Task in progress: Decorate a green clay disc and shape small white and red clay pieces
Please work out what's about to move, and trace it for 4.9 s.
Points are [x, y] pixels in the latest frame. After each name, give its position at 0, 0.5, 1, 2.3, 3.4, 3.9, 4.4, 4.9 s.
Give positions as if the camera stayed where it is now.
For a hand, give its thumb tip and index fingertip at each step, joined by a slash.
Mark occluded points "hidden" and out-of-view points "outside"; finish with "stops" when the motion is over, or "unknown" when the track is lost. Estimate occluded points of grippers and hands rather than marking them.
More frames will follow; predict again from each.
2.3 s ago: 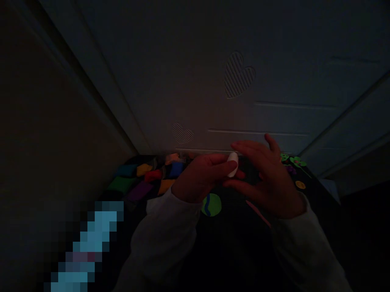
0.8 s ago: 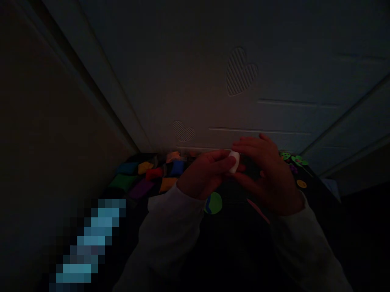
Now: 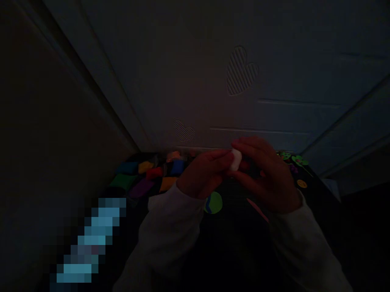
left hand: [238, 156]/[241, 160] [239, 154]/[245, 161] [241, 160]/[242, 155] [239, 173]/[237, 169] [232, 154]/[236, 156] [234, 158]/[231, 152] [236, 154]/[230, 146] [246, 181]/[242, 141]
right hand: [232, 171]/[231, 148] [231, 172]/[229, 148] [233, 167]/[230, 146] [231, 173]/[226, 152] [230, 172]/[230, 148] [236, 164]/[233, 152] [235, 166]/[231, 155] [238, 173]/[233, 158]

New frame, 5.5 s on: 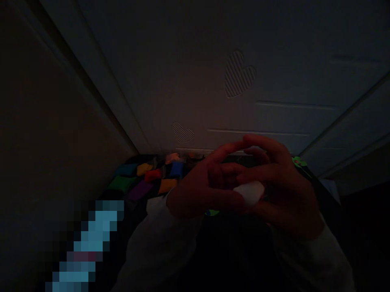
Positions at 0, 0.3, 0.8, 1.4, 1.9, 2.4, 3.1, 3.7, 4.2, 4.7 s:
small white clay piece: [250, 192] [241, 205] [246, 204] [246, 205] [240, 167] [240, 153] [238, 156] [215, 141] [235, 147] [239, 148]
left hand: [246, 206]/[251, 144] [235, 218]/[258, 153] [240, 208]/[255, 150] [236, 219]/[255, 156] [243, 174]/[247, 164] [237, 155]/[236, 151] [244, 165]/[242, 151] [213, 142]/[213, 143] [235, 152]/[227, 144] [236, 153]/[232, 144]
right hand: [237, 204]/[236, 183] [236, 227]/[227, 195] [232, 224]/[228, 192] [228, 217]/[225, 198] [236, 182]/[235, 152] [244, 164]/[245, 149] [243, 157]/[241, 155] [258, 143]/[251, 141] [238, 156]/[239, 148] [243, 157]/[247, 142]

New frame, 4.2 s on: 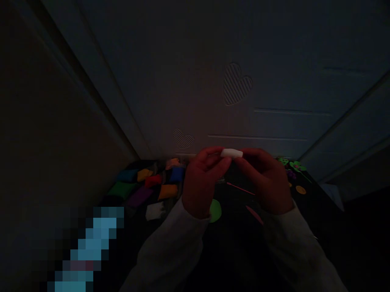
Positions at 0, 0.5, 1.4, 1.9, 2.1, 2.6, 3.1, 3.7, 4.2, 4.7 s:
small white clay piece: [232, 153] [235, 154] [232, 153] [240, 157] [242, 158] [233, 156] [220, 178] [221, 195] [219, 199] [220, 204]
left hand: [231, 158]/[225, 150] [233, 159]/[229, 150] [229, 158]/[219, 151] [240, 166]/[234, 155] [241, 166]/[233, 153] [236, 161]/[234, 155] [179, 135]/[186, 138] [146, 136]/[153, 138] [148, 139]/[154, 137] unknown
right hand: [235, 161]/[237, 154] [240, 162]/[243, 148] [236, 163]/[240, 153] [244, 160]/[241, 159] [246, 159]/[241, 161] [242, 161]/[235, 156] [221, 182]/[221, 178] [221, 199]/[221, 193] [220, 202]/[220, 195] unknown

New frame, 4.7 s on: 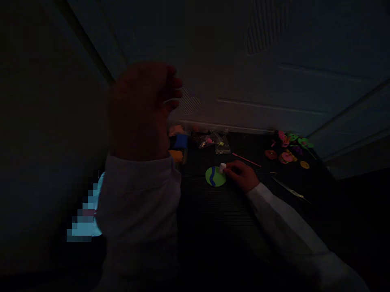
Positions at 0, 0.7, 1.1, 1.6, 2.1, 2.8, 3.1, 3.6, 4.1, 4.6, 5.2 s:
small white clay piece: [225, 171] [227, 178] [227, 179] [228, 181] [228, 182] [230, 179] [230, 179] [231, 173] [225, 168] [227, 171] [227, 182]

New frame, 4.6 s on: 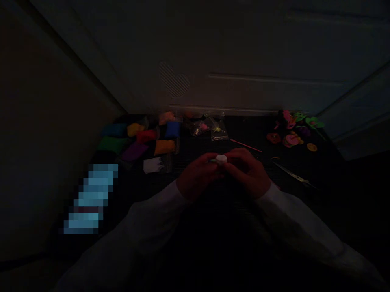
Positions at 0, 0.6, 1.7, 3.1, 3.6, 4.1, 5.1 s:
small white clay piece: [221, 160] [221, 172] [219, 187] [219, 168] [216, 170] [237, 133] [218, 38]
left hand: [219, 164]/[221, 157] [224, 180]/[221, 153] [220, 199]/[228, 159] [222, 172]/[217, 150] [224, 174]/[219, 152] [245, 145]/[227, 103] unknown
right hand: [224, 166]/[222, 159] [225, 174]/[215, 166] [220, 198]/[211, 185] [223, 174]/[219, 163] [221, 175]/[217, 165] [235, 147]/[238, 126] [222, 59]/[218, 18]

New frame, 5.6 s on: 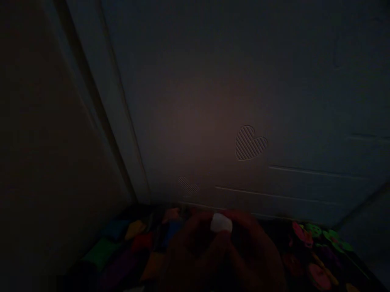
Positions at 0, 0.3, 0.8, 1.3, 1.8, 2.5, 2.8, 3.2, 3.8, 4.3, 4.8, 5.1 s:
small white clay piece: [221, 224] [231, 225] [228, 240] [236, 262] [238, 256] [249, 270] [248, 274] [246, 273] [232, 237] [242, 251] [239, 259] [239, 260]
left hand: [228, 226]/[224, 218] [237, 237]/[234, 222] [234, 250]/[233, 235] [251, 273]/[248, 257] [243, 241]/[248, 223] [230, 262]/[236, 253] [236, 270]/[236, 265] [233, 259]/[233, 259] [225, 232]/[220, 216] [239, 249]/[235, 231] [242, 254]/[246, 247] [244, 250]/[246, 250]
right hand: [224, 235]/[221, 217] [233, 237]/[230, 216] [232, 255]/[225, 231] [242, 278]/[234, 256] [247, 268]/[238, 248] [244, 282]/[237, 239] [245, 284]/[238, 240] outside/[237, 242] [234, 266]/[235, 226] [236, 254]/[233, 236] [232, 260]/[229, 242] [235, 257]/[228, 244]

